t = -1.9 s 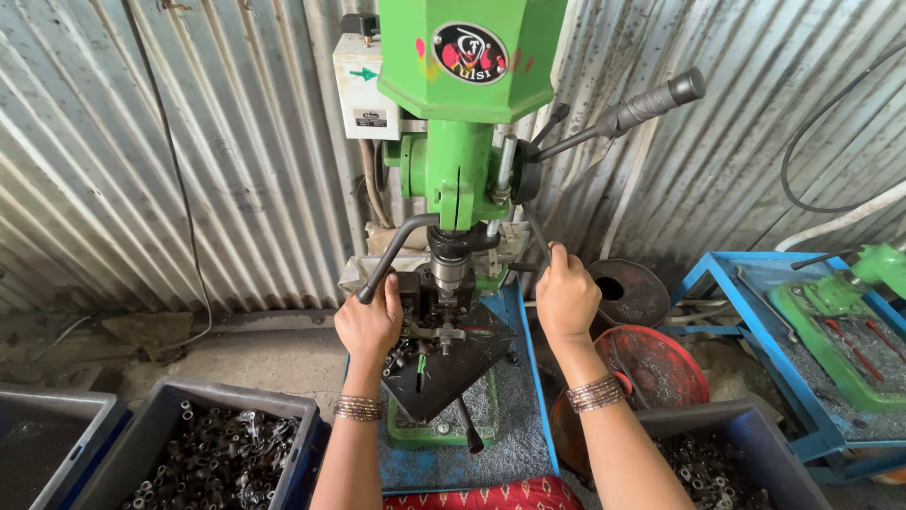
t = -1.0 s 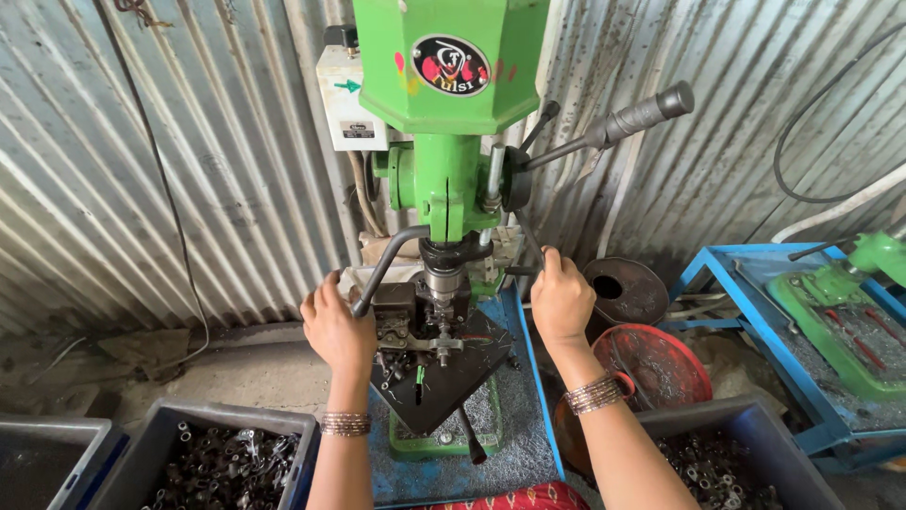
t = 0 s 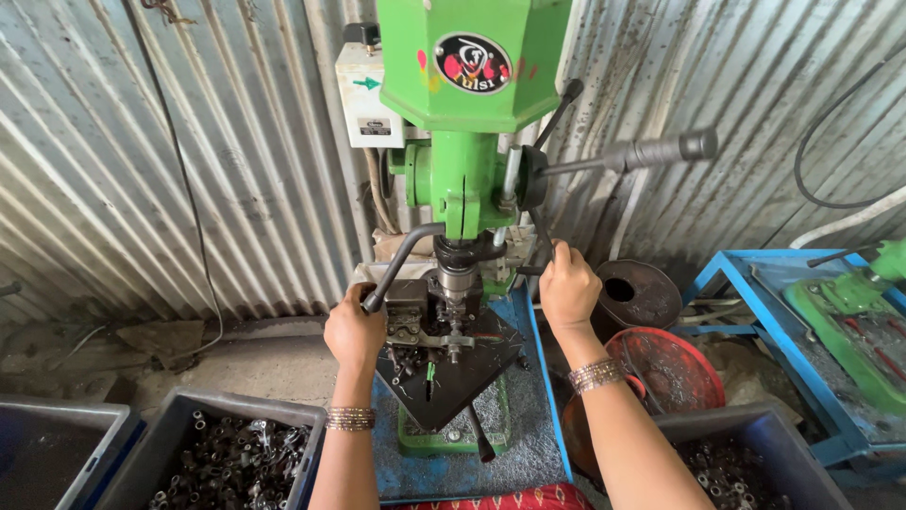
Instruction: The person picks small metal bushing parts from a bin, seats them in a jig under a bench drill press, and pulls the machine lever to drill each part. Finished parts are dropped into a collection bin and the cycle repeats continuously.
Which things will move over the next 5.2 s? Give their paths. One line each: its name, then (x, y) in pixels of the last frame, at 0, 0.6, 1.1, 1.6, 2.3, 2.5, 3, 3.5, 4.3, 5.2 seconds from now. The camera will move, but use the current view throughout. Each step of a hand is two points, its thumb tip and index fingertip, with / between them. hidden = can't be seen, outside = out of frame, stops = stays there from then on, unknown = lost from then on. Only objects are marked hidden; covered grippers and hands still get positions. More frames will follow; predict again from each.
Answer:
metal toggle clamp with handle: (411, 339) (391, 340) (391, 345) (391, 345) (391, 345) (391, 345) (391, 345) (391, 345) (425, 338) (427, 341)
small metal bushing: hidden hidden hidden hidden (460, 326) (440, 326) (448, 319) stops
left hand: (375, 307)/(370, 287) (370, 329)/(354, 322) (425, 309)/(441, 300) (590, 400)/(591, 369) (467, 329)/(468, 319) (440, 318)/(441, 305) (438, 308)/(436, 298) (457, 336)/(448, 315) (401, 286)/(393, 271) (404, 288)/(394, 273)
right hand: (553, 257)/(555, 241) (564, 277)/(566, 265) (565, 274)/(561, 267) (562, 273)/(560, 266) (564, 276)/(561, 269) (566, 276)/(562, 268) (568, 277)/(564, 268) (569, 277)/(565, 269) (558, 276)/(564, 257) (560, 272)/(563, 255)

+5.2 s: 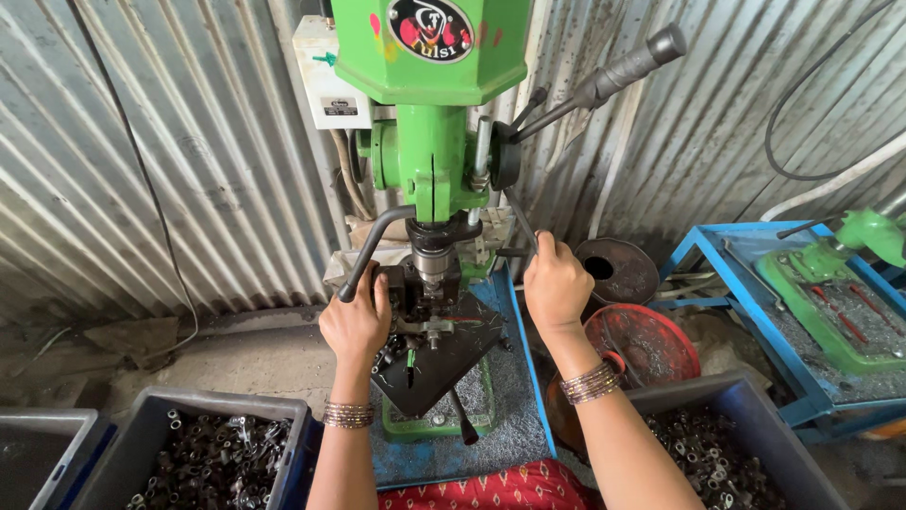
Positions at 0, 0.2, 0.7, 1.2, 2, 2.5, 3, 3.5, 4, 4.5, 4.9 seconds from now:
metal toggle clamp with handle: (408, 327) (408, 327) (411, 326) (411, 327) (412, 327) (411, 326) (380, 320) (370, 333) stops
small metal bushing: hidden hidden hidden hidden hidden hidden hidden hidden hidden (406, 333) (420, 310)
left hand: (381, 275)/(371, 260) (382, 275)/(372, 261) (384, 275)/(373, 260) (385, 275)/(374, 261) (386, 276)/(374, 264) (384, 276)/(373, 272) (385, 314)/(363, 296) (409, 298)/(422, 284) (481, 363)/(469, 339) (434, 345)/(429, 331) (420, 298)/(422, 289)
right hand: (539, 252)/(541, 236) (540, 251)/(541, 234) (540, 250)/(542, 231) (540, 246)/(542, 230) (541, 241)/(540, 227) (529, 232)/(533, 214) (549, 258)/(545, 254) (543, 253)/(540, 249) stops

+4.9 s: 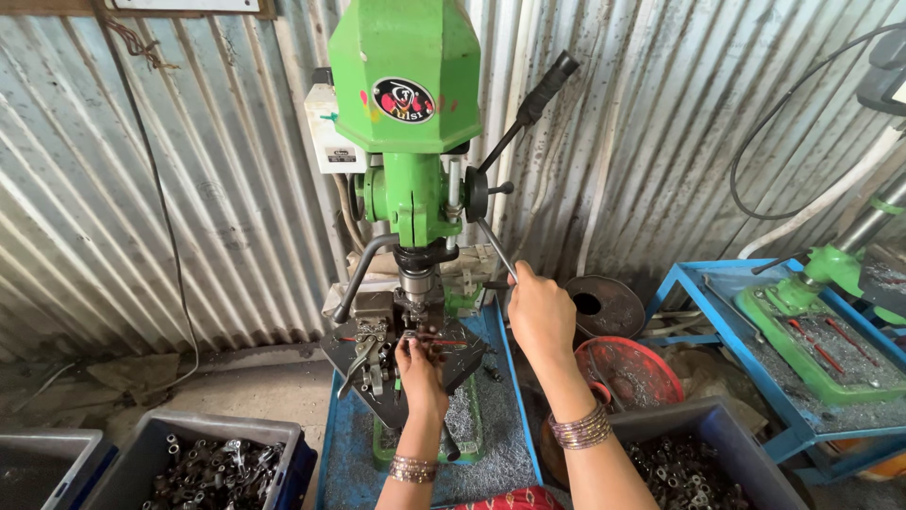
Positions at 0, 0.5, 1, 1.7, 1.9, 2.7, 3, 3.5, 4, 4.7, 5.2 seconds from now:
metal toggle clamp with handle: (362, 357) (362, 357) (394, 348) stops
small metal bushing: (411, 336) (420, 329) (420, 320) hidden hidden hidden hidden hidden hidden hidden hidden
left hand: (411, 325)/(413, 317) (423, 326)/(431, 326) (364, 301)/(342, 285) (379, 302)/(367, 292) stops
right hand: (519, 283)/(516, 280) (519, 284)/(519, 282) (521, 286)/(520, 282) (520, 285)/(523, 269) (520, 284)/(522, 268) (518, 282)/(519, 267) (519, 279)/(519, 264) (517, 280)/(519, 264) (516, 279)/(518, 262) (517, 276)/(517, 260) (512, 267)/(513, 254)

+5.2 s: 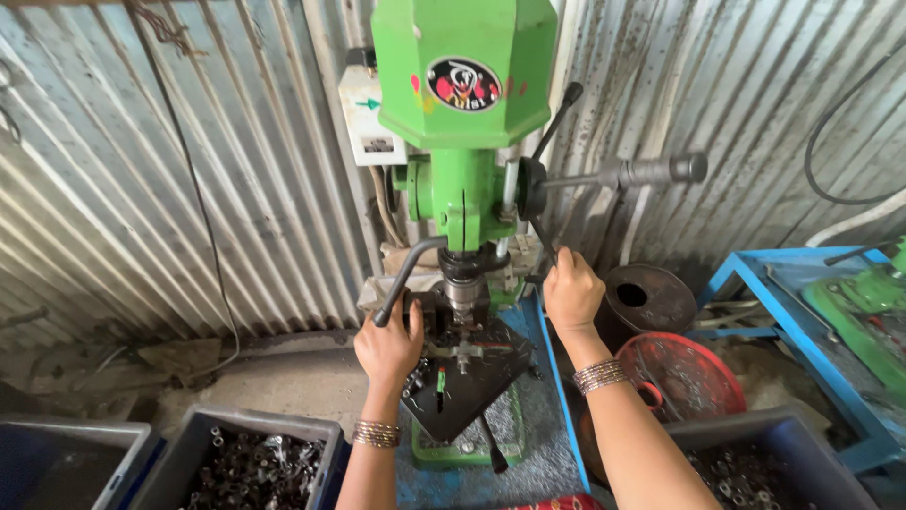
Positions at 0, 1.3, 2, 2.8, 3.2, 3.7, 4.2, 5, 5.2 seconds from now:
metal toggle clamp with handle: (437, 350) (400, 360) (400, 360) (400, 360) (400, 360) (400, 360) (400, 360) (400, 360) (410, 338)
small metal bushing: hidden hidden (430, 372) (470, 346) (488, 345) (457, 336) (457, 329) (455, 325) hidden
left hand: (415, 303)/(401, 289) (523, 367)/(523, 347) (463, 395)/(437, 375) (482, 347)/(481, 337) (495, 352)/(486, 339) (445, 337)/(455, 330) (444, 344)/(459, 327) (507, 362)/(496, 339) (403, 327)/(391, 314)
right hand: (558, 262)/(559, 248) (566, 283)/(563, 280) (566, 282)/(564, 280) (568, 285)/(567, 282) stops

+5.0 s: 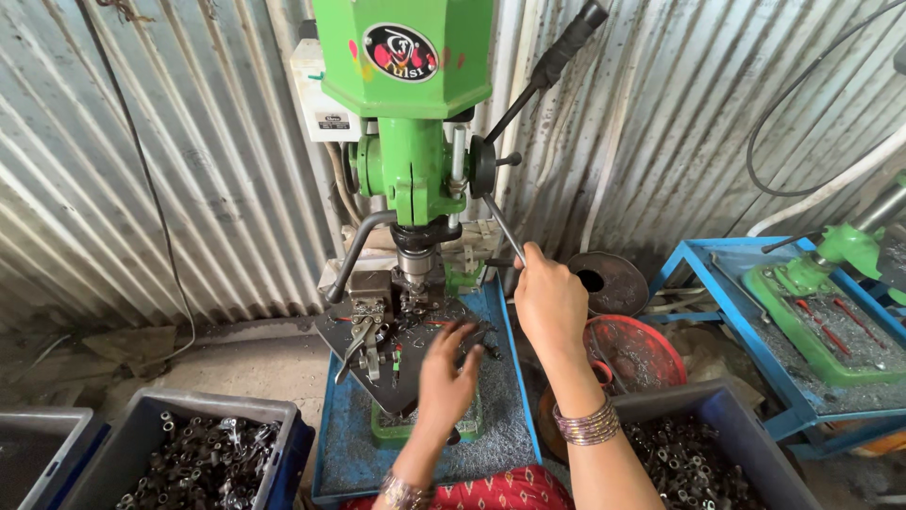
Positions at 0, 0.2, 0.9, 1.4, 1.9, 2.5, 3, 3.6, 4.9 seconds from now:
metal toggle clamp with handle: (360, 341) (369, 318) (394, 330) (394, 330) (393, 329) (394, 329) (395, 330) (396, 330) (359, 340)
left hand: (465, 341)/(455, 319) (362, 307)/(350, 295) (374, 279)/(368, 268) (371, 280)/(365, 269) (370, 279)/(363, 267) (370, 280)/(363, 266) (371, 280)/(364, 267) (372, 280)/(365, 268) (411, 314)/(429, 308)
right hand: (526, 266)/(525, 263) (526, 267)/(524, 263) (525, 263)/(528, 248) (524, 260)/(525, 247) (522, 257)/(522, 245) (521, 256)/(522, 243) (521, 255)/(522, 241) (522, 251)/(523, 238) (529, 269)/(522, 256)

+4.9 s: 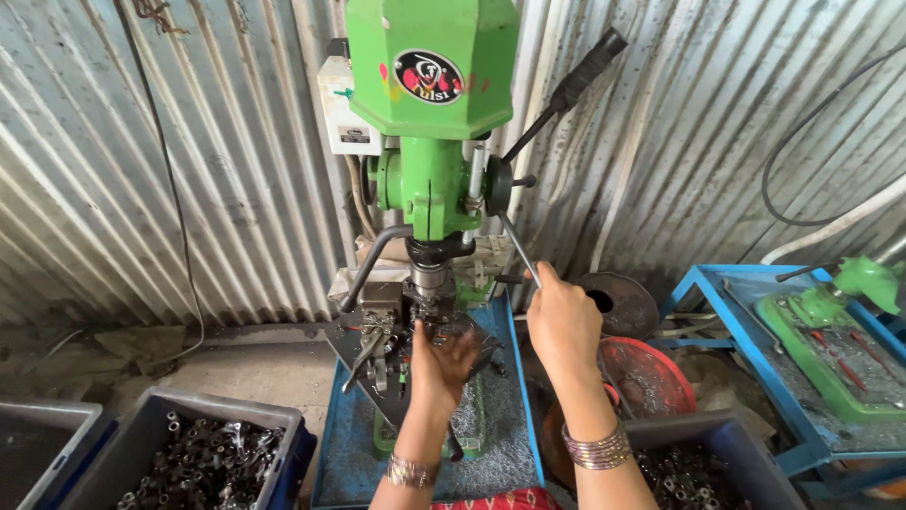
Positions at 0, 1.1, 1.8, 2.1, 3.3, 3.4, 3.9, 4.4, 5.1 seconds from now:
metal toggle clamp with handle: (367, 350) (367, 350) (367, 350) (367, 350) (400, 340) stops
small metal bushing: hidden (402, 349) (441, 345) (421, 327) (431, 318) hidden hidden hidden hidden
left hand: (419, 326)/(437, 322) (439, 357)/(411, 331) (450, 343)/(442, 334) (413, 316)/(407, 308) (384, 289)/(369, 282) (383, 291)/(373, 292) stops

